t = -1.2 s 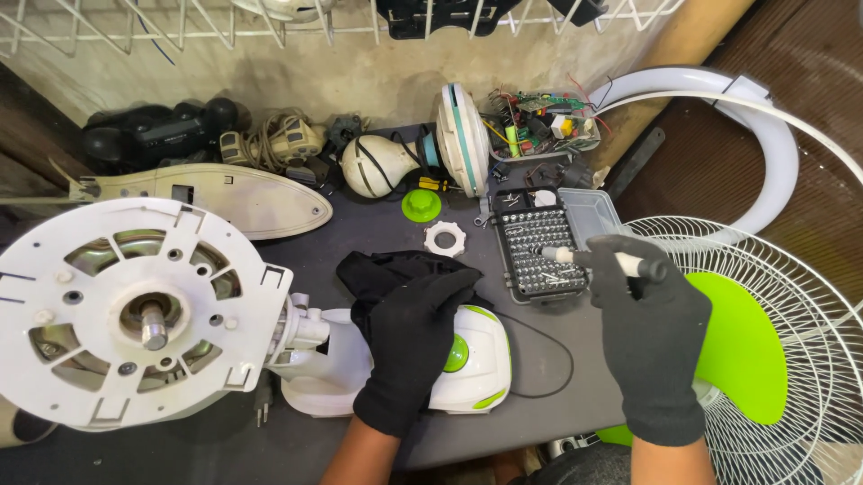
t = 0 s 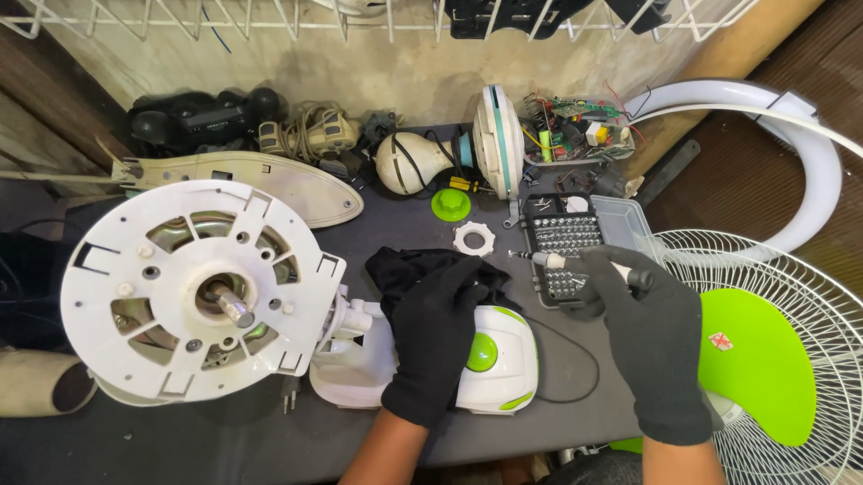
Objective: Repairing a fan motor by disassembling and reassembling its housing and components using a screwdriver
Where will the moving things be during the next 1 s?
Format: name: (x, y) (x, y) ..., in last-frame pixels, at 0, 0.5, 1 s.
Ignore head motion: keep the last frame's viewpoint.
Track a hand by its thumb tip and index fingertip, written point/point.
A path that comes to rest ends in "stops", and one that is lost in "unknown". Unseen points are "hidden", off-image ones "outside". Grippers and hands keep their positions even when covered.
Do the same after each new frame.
left hand: (476, 292)/(480, 265) (483, 287)/(476, 239) (484, 282)/(479, 252)

